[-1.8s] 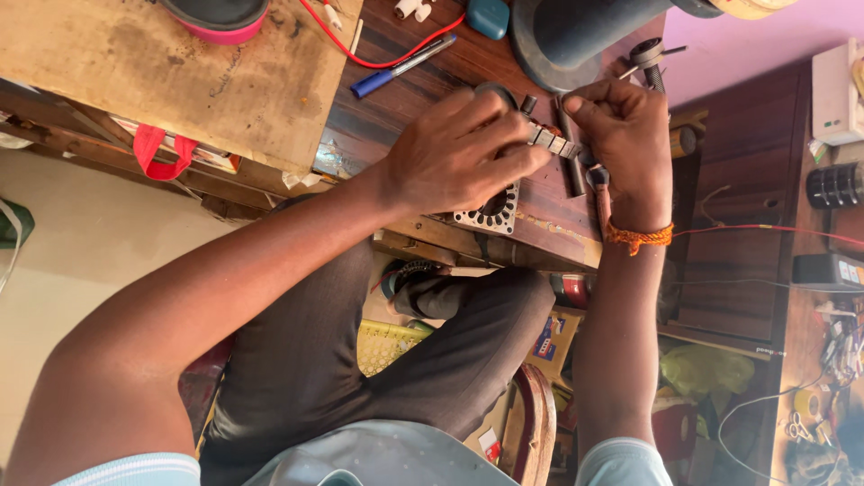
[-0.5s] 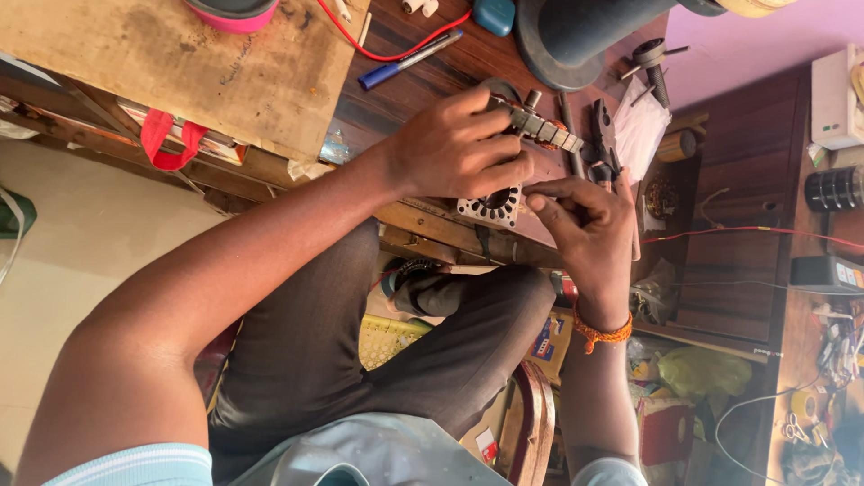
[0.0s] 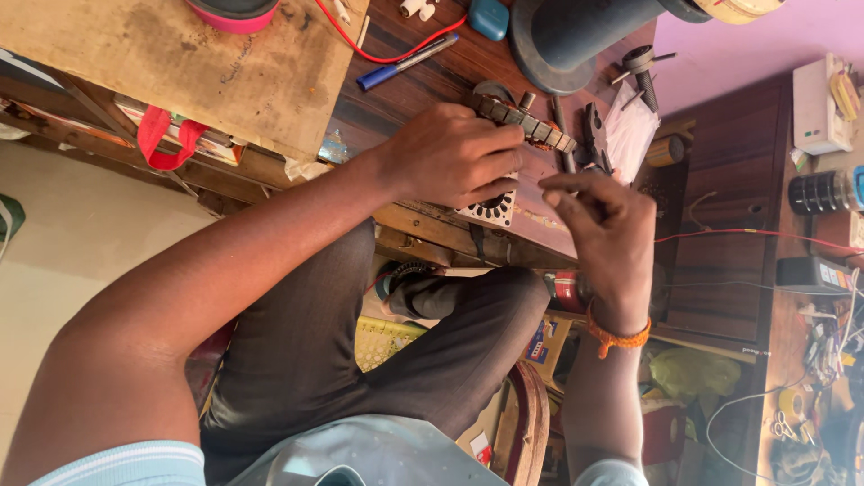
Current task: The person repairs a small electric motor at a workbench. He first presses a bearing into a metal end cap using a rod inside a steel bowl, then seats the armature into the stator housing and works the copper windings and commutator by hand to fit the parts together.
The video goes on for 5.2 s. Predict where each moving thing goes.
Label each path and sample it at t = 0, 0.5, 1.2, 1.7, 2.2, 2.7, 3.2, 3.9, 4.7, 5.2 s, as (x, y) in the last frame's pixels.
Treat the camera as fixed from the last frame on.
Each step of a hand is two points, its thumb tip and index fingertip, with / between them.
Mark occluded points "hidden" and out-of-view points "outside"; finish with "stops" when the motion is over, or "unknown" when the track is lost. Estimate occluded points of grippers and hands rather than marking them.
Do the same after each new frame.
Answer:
round motor armature with copper windings and shaft: (524, 123) (522, 124) (544, 140) (535, 135) (539, 132) (514, 121) (517, 123) (531, 135) (535, 135) (521, 124)
thin copper winding wire: (543, 189) (549, 101) (597, 108) (578, 166) (523, 188) (556, 146) (540, 103) (596, 125) (517, 181) (552, 183)
left hand: (509, 183)/(514, 161) (517, 159)/(497, 150) (526, 143)/(588, 108) (524, 147)/(578, 91) (519, 156)/(528, 152) (509, 153)/(498, 150) (514, 153)/(499, 150) (527, 150)/(590, 129) (518, 147)/(569, 144) (510, 163)/(512, 156)
right hand: (549, 193)/(548, 180) (555, 102)/(557, 97) (593, 111)/(593, 111) (581, 171)/(581, 164) (529, 191)/(528, 193) (566, 149)/(573, 145) (546, 103)/(547, 103) (593, 127)/(594, 130) (522, 186)/(528, 183) (550, 192)/(555, 182)

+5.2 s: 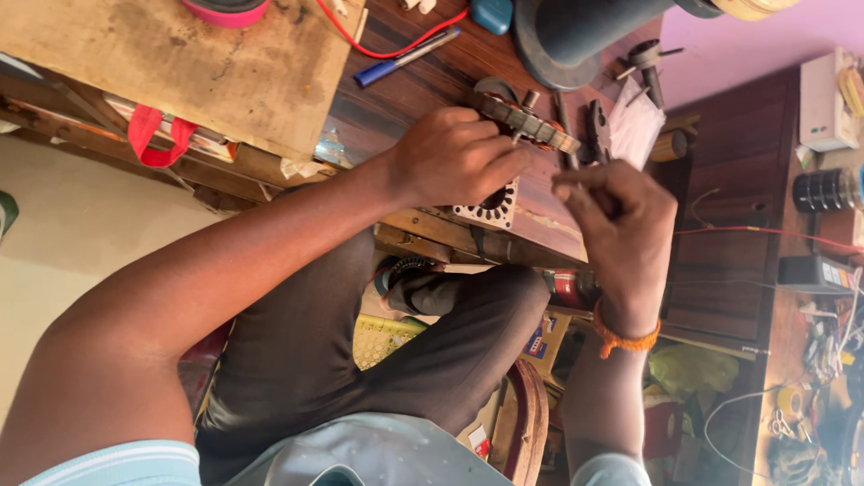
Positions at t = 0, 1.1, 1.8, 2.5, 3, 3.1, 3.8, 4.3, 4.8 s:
round motor armature with copper windings and shaft: (524, 121) (549, 140) (553, 140) (516, 118) (522, 120) (526, 121) (545, 135) (546, 136) (524, 120)
thin copper winding wire: (555, 182) (605, 125) (517, 168) (549, 136) (552, 103) (563, 100) (586, 160) (527, 179) (564, 176)
left hand: (512, 161)/(513, 154) (529, 139)/(594, 114) (525, 146)/(576, 126) (518, 154)/(509, 147) (525, 155)/(510, 144) (530, 158)/(516, 148) (521, 133)/(586, 86) (523, 146)/(559, 150) (515, 155)/(511, 150)
right hand: (552, 191)/(557, 181) (602, 128)/(604, 130) (524, 174)/(527, 172) (563, 145)/(566, 137) (560, 106)/(559, 102) (565, 106)/(564, 102) (594, 164)/(597, 158) (527, 173)/(532, 173) (570, 178)/(574, 171)

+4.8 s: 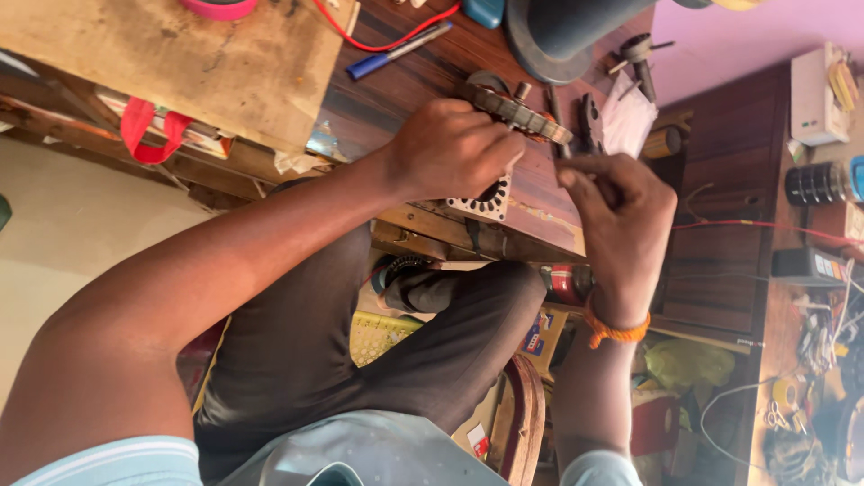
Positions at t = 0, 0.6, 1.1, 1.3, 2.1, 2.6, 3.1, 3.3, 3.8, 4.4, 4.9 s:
round motor armature with copper windings and shaft: (517, 113) (514, 115) (558, 141) (543, 132) (548, 134) (525, 118) (511, 112) (513, 112) (519, 128) (538, 131) (529, 122)
thin copper winding wire: (558, 169) (549, 92) (591, 116) (598, 145) (546, 169) (523, 190) (542, 101) (540, 91) (572, 113) (553, 168) (519, 192)
left hand: (509, 149)/(504, 144) (516, 146)/(500, 138) (525, 142)/(580, 115) (519, 130)/(580, 95) (516, 137)/(563, 116) (515, 157)/(508, 151) (511, 139)/(491, 135) (512, 142)/(493, 137) (522, 145)/(576, 122) (510, 131)/(568, 103) (514, 157)/(507, 152)
right hand: (563, 171)/(567, 164) (556, 96)/(554, 93) (588, 121)/(587, 124) (601, 144)/(603, 144) (553, 175)/(554, 165) (530, 198)/(531, 183) (550, 106)/(552, 98) (547, 94)/(545, 88) (579, 116)/(577, 116) (557, 169)/(560, 164) (522, 195)/(526, 188)

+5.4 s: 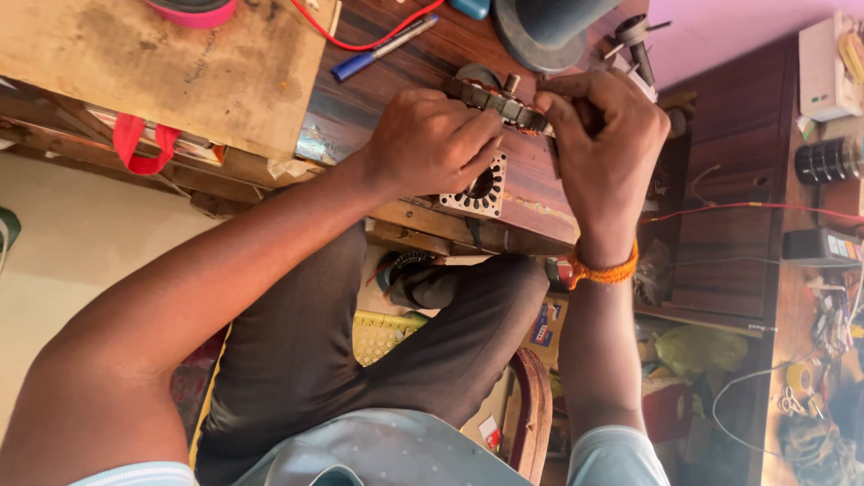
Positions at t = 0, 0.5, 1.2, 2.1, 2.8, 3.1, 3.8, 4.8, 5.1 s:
round motor armature with copper windings and shaft: (501, 104) (525, 116) (524, 119) (502, 104) (519, 111) (533, 121) (524, 110) (505, 110) (510, 113)
thin copper winding wire: (537, 93) (571, 77) (549, 155) (541, 120) (574, 93) (597, 132) (522, 172) (534, 82) (560, 83)
left hand: (498, 140)/(483, 134) (512, 140)/(514, 132) (508, 122)/(558, 79) (509, 139)/(488, 138) (516, 132)/(551, 112) (513, 122)/(573, 79) (519, 150)/(507, 143) (506, 141)/(480, 138) (509, 141)/(498, 138)
right hand: (549, 96)/(556, 89) (574, 77)/(573, 78) (554, 157)/(557, 152) (554, 125)/(557, 123) (576, 99)/(573, 101) (601, 131)/(604, 135) (525, 176)/(528, 168) (541, 86)/(541, 84) (562, 85)/(563, 87)

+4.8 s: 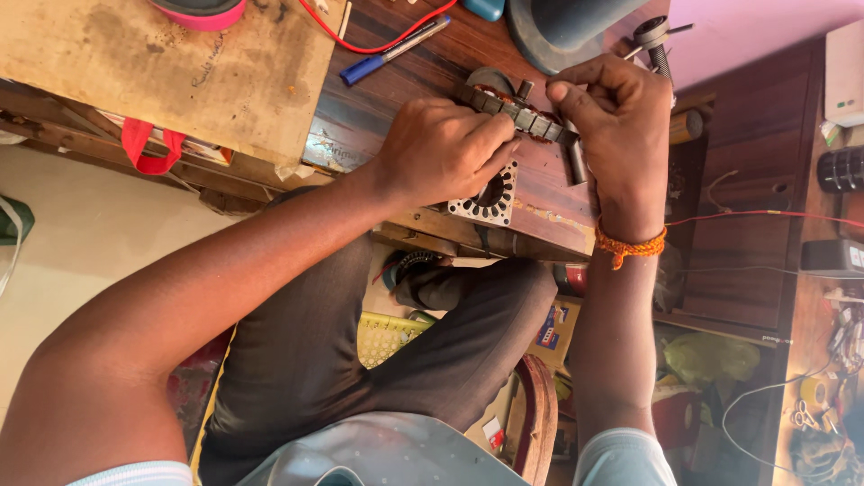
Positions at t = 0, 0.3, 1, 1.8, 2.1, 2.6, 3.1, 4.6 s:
round motor armature with copper windings and shaft: (517, 115) (523, 118) (547, 128) (527, 112) (518, 109) (517, 113) (530, 125) (515, 107)
thin copper winding wire: (548, 85) (574, 86) (576, 149) (539, 184) (559, 134) (545, 92) (569, 101) (559, 130)
left hand: (517, 146)/(491, 142) (520, 146)/(509, 143) (534, 145)/(580, 95) (524, 152)/(517, 150) (525, 139)/(506, 140) (517, 141)/(498, 138) (522, 148)/(559, 135) (517, 145)/(497, 141)
right hand: (555, 90)/(555, 87) (577, 89)/(577, 90) (583, 149)/(586, 143) (546, 188)/(548, 173) (571, 141)/(578, 128) (554, 96)/(553, 92) (575, 103)/(574, 105) (569, 132)/(577, 127)

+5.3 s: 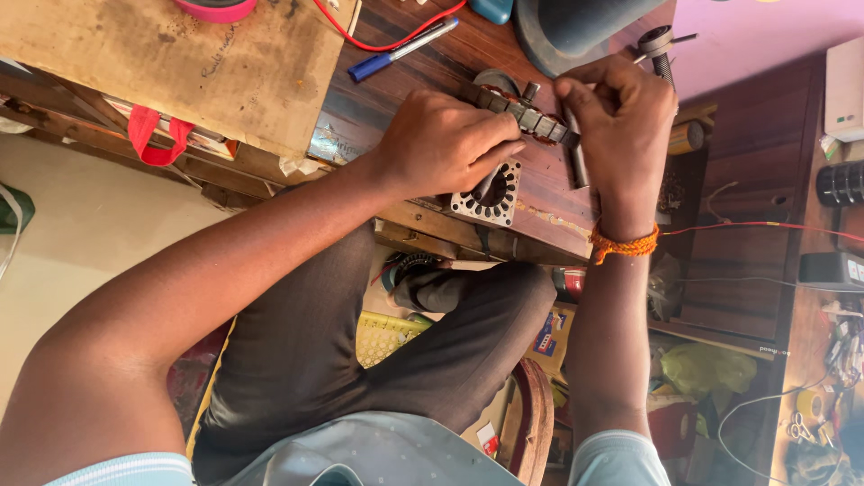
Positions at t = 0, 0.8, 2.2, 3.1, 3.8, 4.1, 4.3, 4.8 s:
round motor armature with copper windings and shaft: (521, 115) (540, 125) (521, 111) (548, 129) (526, 120) (497, 118) (476, 110) (495, 124)
thin copper winding wire: (555, 82) (589, 154) (550, 85) (600, 154) (530, 193) (516, 162) (502, 95) (537, 95)
left hand: (521, 147)/(500, 141) (522, 132)/(572, 81) (525, 145)/(496, 138) (525, 128)/(588, 85) (513, 155)/(511, 150) (484, 150)/(473, 151) (480, 146)/(463, 149) (472, 152)/(488, 151)
right hand: (565, 82)/(572, 83) (596, 154)/(598, 157) (557, 86)/(558, 88) (606, 153)/(610, 150) (532, 200)/(532, 186) (528, 175)/(536, 166) (512, 105)/(519, 98) (545, 101)/(549, 103)

